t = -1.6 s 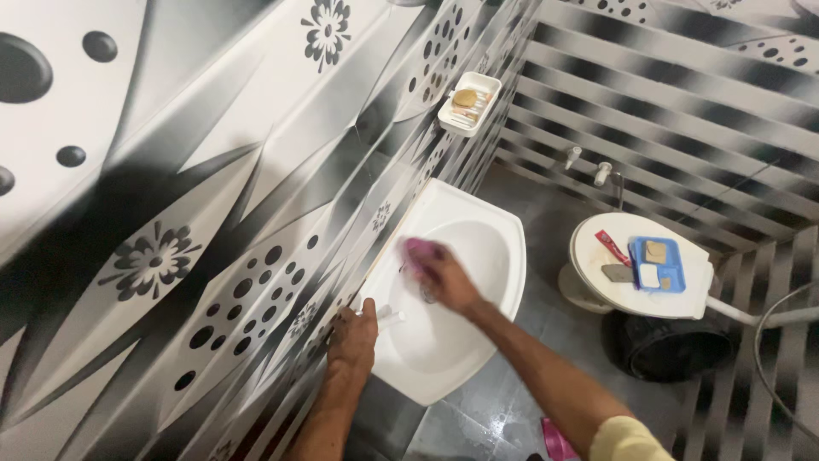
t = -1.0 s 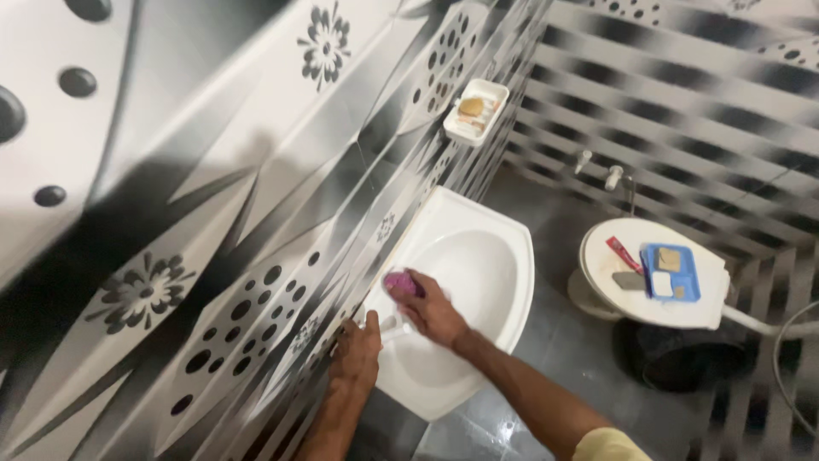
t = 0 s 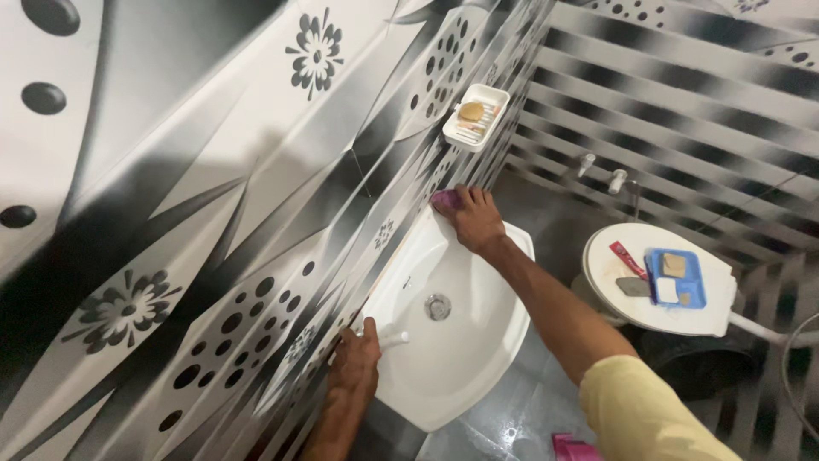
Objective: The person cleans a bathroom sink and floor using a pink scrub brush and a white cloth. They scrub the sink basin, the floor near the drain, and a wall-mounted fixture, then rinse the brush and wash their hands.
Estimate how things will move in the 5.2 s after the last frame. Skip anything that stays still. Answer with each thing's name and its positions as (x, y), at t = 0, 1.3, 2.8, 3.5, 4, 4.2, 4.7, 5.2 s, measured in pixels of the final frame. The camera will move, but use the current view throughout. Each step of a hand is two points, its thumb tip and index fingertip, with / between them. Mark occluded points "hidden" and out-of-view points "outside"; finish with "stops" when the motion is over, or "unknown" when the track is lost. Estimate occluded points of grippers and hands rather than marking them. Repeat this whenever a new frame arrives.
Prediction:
pink scrub brush: (448, 201) (442, 203) (492, 385) (448, 403) (455, 397) (479, 384) (457, 402) (450, 397)
left hand: (367, 353)/(367, 330) (358, 320)/(343, 338) (429, 456)/(428, 402) (430, 445)/(428, 393) (433, 446)/(428, 389) (434, 451)/(429, 393) (434, 450)/(428, 391) (434, 442)/(427, 386)
right hand: (458, 224)/(436, 209) (453, 218)/(439, 205) (474, 402)/(485, 358) (443, 435)/(447, 381) (451, 430)/(454, 375) (471, 415)/(472, 363) (454, 434)/(455, 378) (453, 431)/(450, 375)

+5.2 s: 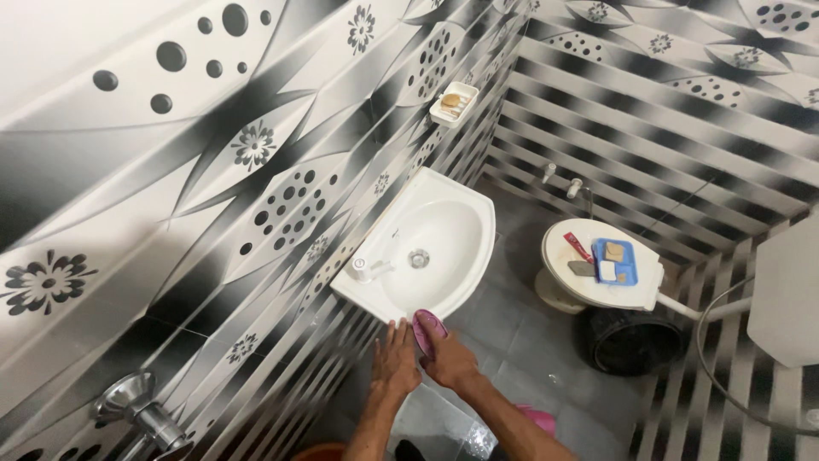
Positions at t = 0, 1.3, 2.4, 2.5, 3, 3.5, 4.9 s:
pink scrub brush: (427, 332) (471, 293) (493, 272) (498, 252) (473, 274) (448, 284) (433, 249)
left hand: (413, 370)/(409, 326) (407, 374)/(409, 328) (417, 345)/(418, 333) (417, 351)/(421, 331) (406, 349)/(375, 307) (406, 352)/(369, 309) (404, 342)/(370, 305)
right hand: (429, 358)/(428, 315) (474, 320)/(469, 280) (495, 294)/(480, 267) (501, 277)/(491, 249) (491, 275)/(464, 256) (445, 306)/(441, 290) (438, 258)/(428, 253)

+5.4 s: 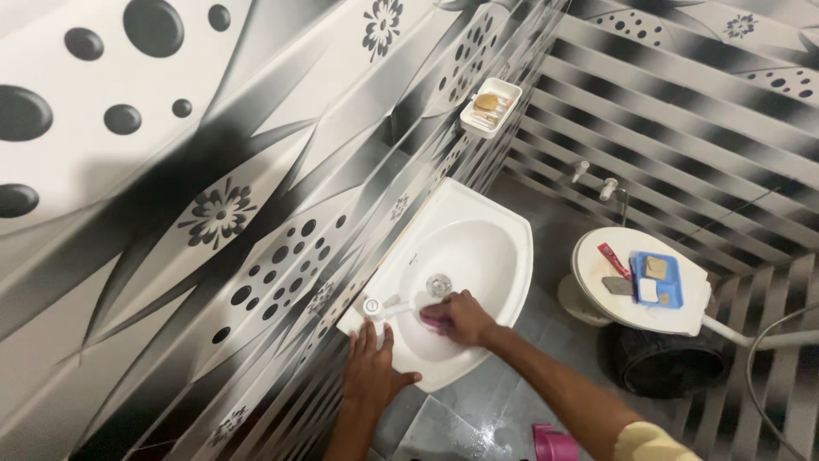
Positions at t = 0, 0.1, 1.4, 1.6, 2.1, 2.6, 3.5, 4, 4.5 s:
pink scrub brush: (435, 318) (429, 310) (426, 276) (424, 277) (457, 224) (436, 223) (413, 273) (394, 324) (447, 345)
left hand: (422, 379)/(383, 324) (422, 380)/(384, 323) (412, 389)/(389, 323) (412, 389)/(391, 323) (415, 392)/(388, 324) (416, 390)/(391, 324) (415, 382)/(390, 321) (411, 396)/(407, 376) (416, 417)/(419, 379)
right hand: (435, 330)/(422, 315) (425, 321)/(418, 300) (425, 286)/(423, 262) (423, 286)/(423, 270) (448, 242)/(444, 219) (441, 230)/(429, 214) (421, 293)/(404, 272) (386, 346)/(381, 325) (444, 366)/(435, 341)

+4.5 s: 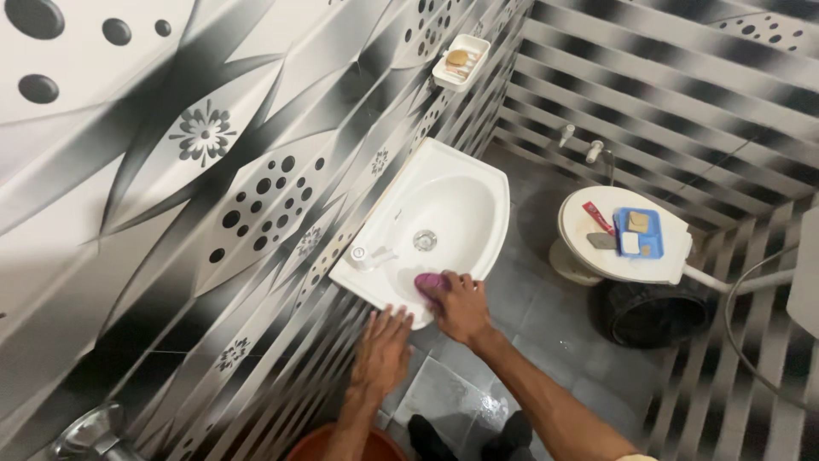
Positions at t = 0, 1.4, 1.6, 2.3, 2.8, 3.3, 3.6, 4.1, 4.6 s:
pink scrub brush: (433, 287) (500, 259) (448, 309) (460, 291) (473, 286) (468, 321) (478, 322) (467, 306) (454, 318)
left hand: (408, 349)/(409, 317) (429, 353)/(430, 314) (416, 349)/(411, 310) (430, 358)/(433, 317) (429, 364)/(424, 318) (436, 353)/(419, 315) (440, 366)/(418, 339) (437, 332)/(420, 313) (436, 322)/(420, 305)
right hand: (431, 305)/(422, 284) (492, 284)/(485, 259) (453, 329)/(439, 302) (464, 316)/(450, 285) (473, 308)/(463, 283) (475, 341)/(459, 315) (482, 336)/(470, 310) (470, 317)/(460, 304) (461, 323)/(450, 315)

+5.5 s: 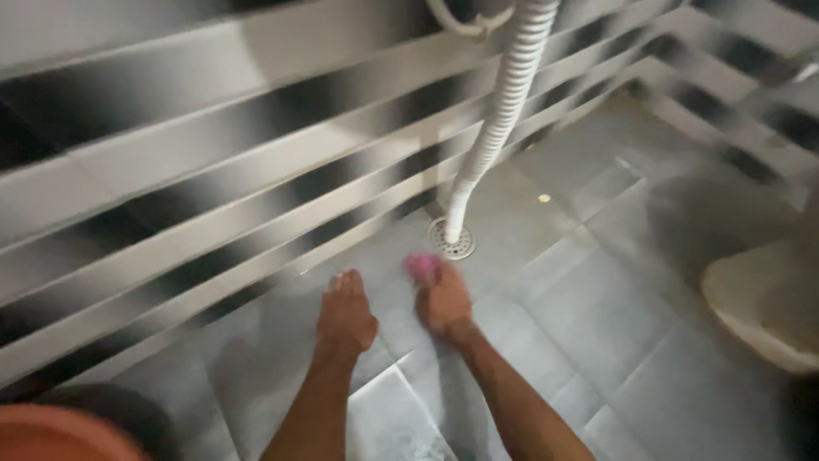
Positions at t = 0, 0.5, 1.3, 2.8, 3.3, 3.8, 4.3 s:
pink scrub brush: (424, 269) (377, 294) (485, 242) (383, 268) (440, 261) (471, 272) (438, 296)
left hand: (363, 310)/(351, 268) (368, 310)/(351, 268) (400, 355)/(383, 284) (385, 338)/(349, 277) (379, 341)/(346, 279) (383, 346)/(350, 280) (395, 350)/(365, 278)
right hand: (424, 289)/(409, 265) (380, 312)/(369, 278) (488, 256)/(496, 234) (391, 286)/(373, 263) (447, 277)/(435, 255) (475, 293)/(457, 266) (449, 313)/(445, 286)

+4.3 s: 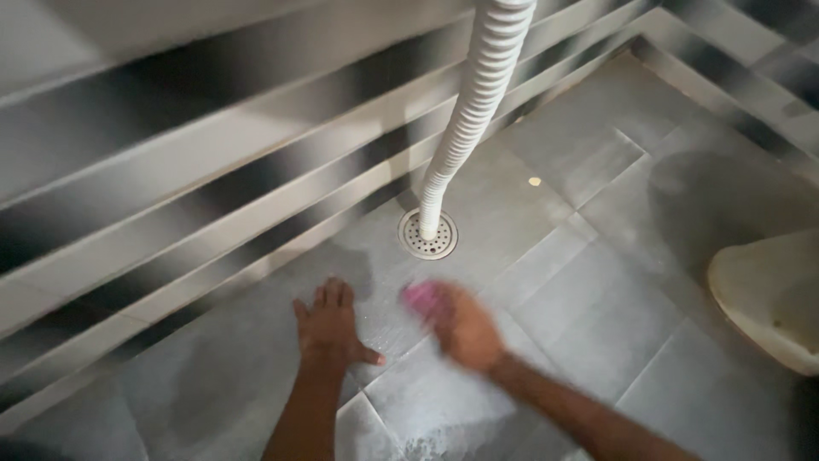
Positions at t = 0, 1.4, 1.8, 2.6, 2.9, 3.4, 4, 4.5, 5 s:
pink scrub brush: (426, 301) (381, 291) (501, 190) (377, 263) (331, 265) (420, 257) outside hidden hidden
left hand: (377, 367)/(340, 283) (360, 366)/(321, 279) (358, 360)/(326, 279) (363, 352)/(333, 277) (337, 336)/(330, 296) (445, 157)/(420, 112) outside unknown
right hand: (439, 321)/(434, 290) (389, 310)/(373, 284) (483, 207)/(487, 183) (377, 288)/(364, 260) (333, 287)/(322, 255) (417, 243)/(421, 237) outside unknown

